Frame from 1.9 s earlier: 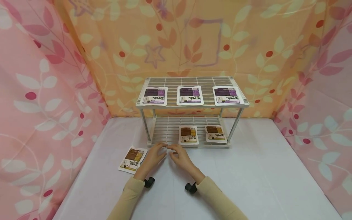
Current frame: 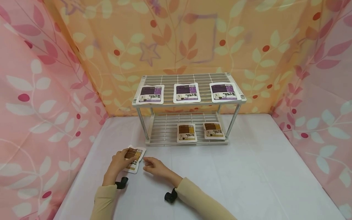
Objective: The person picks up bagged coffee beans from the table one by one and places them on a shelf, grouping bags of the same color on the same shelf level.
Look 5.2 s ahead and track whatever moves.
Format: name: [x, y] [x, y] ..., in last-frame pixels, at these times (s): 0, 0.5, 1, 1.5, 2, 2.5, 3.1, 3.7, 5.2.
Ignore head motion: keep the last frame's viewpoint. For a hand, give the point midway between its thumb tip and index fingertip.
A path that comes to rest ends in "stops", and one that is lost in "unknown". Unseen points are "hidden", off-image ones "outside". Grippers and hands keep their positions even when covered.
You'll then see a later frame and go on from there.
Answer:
brown and yellow coffee bag: [133, 159] [135, 159] [138, 160] [142, 159] [147, 156] [153, 152] [159, 147] [161, 142] [161, 133]
left hand: [130, 155] [130, 157] [132, 159] [136, 160] [140, 158] [146, 156] [152, 151] [154, 149] [157, 140]
right hand: [142, 164] [140, 166] [144, 165] [149, 164] [154, 162] [160, 158] [166, 155] [166, 149] [165, 139]

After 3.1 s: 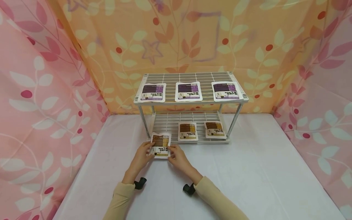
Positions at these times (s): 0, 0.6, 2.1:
brown and yellow coffee bag: [161, 145] [162, 140] [162, 132]
left hand: [153, 149] [155, 147] [158, 138]
right hand: [167, 153] [167, 148] [166, 138]

